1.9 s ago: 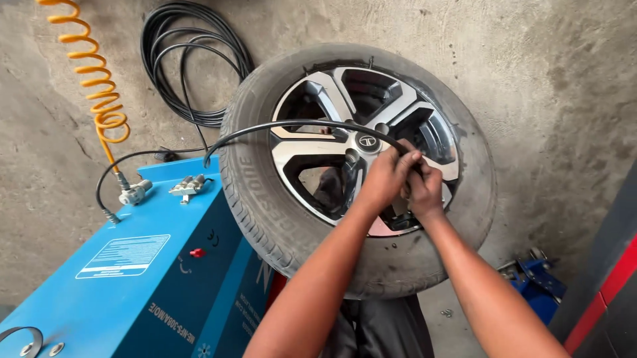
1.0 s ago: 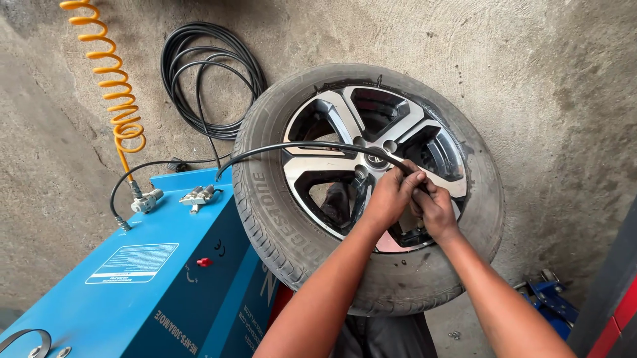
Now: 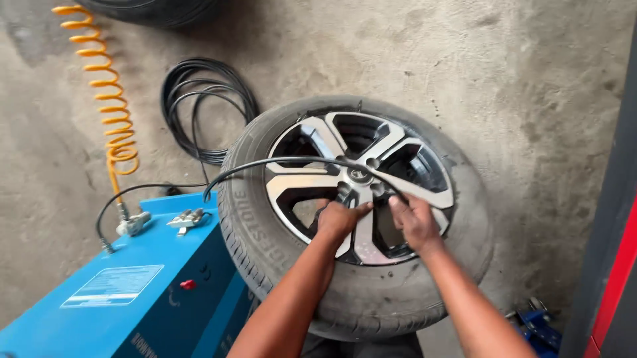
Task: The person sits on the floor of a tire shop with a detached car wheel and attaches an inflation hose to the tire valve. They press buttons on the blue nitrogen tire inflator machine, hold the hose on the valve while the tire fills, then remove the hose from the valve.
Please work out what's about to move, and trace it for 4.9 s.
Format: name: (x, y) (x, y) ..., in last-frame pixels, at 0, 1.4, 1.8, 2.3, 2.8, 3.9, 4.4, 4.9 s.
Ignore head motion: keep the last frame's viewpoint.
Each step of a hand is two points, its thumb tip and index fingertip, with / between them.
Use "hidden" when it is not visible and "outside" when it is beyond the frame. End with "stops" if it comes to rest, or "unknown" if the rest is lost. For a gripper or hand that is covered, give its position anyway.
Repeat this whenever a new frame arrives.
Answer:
car wheel with Bridgestone tire and alloy rim: (358, 191) (361, 152) (349, 149) (346, 157) (362, 202) stops
black inflation hose: (299, 159) (281, 254) (277, 252) (278, 244) (285, 234) (290, 214) (287, 209) (290, 191)
left hand: (369, 208)/(345, 220) (352, 181)/(338, 178) (347, 177)/(337, 186) (344, 174)/(334, 184) (379, 212)/(368, 197) (376, 206)/(376, 204) (377, 204)/(378, 202) (373, 193)/(370, 186)
right hand: (392, 200)/(384, 196) (366, 205)/(373, 203) (366, 213)/(371, 209) (366, 200)/(371, 198) (371, 205)/(368, 199) (397, 203)/(382, 200) (385, 205)/(378, 200) (376, 194)/(377, 191)

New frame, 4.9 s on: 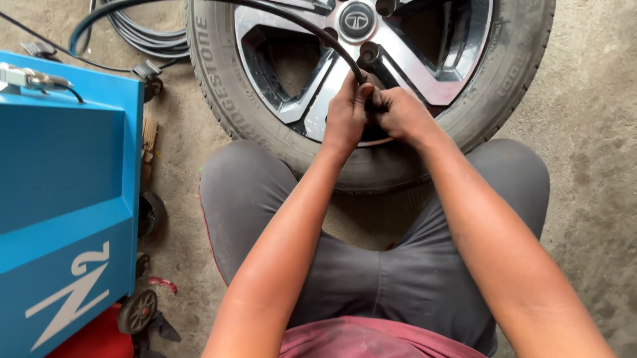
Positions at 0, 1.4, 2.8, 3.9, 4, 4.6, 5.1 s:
black inflation hose: (257, 5) (340, 48) outside (216, 7) stops
left hand: (372, 83)/(372, 78) (368, 90)/(367, 91) (370, 109)/(361, 102) (366, 110)/(354, 100) stops
right hand: (368, 116)/(372, 114) (362, 113)/(367, 116) (362, 132)/(360, 123) (361, 135)/(357, 125) stops

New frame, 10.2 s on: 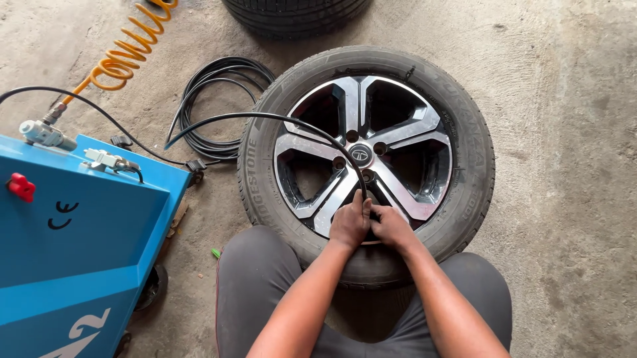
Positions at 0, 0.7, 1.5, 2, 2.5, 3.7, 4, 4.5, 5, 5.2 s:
black inflation hose: (273, 116) (274, 115) (277, 115) (275, 127) (275, 143) (271, 130) (274, 126) stops
left hand: (370, 200)/(360, 192) (369, 200)/(364, 190) (371, 201)/(370, 195) (370, 202)/(370, 197) (354, 181)/(357, 170) (359, 170)/(358, 192) (362, 170)/(361, 192) stops

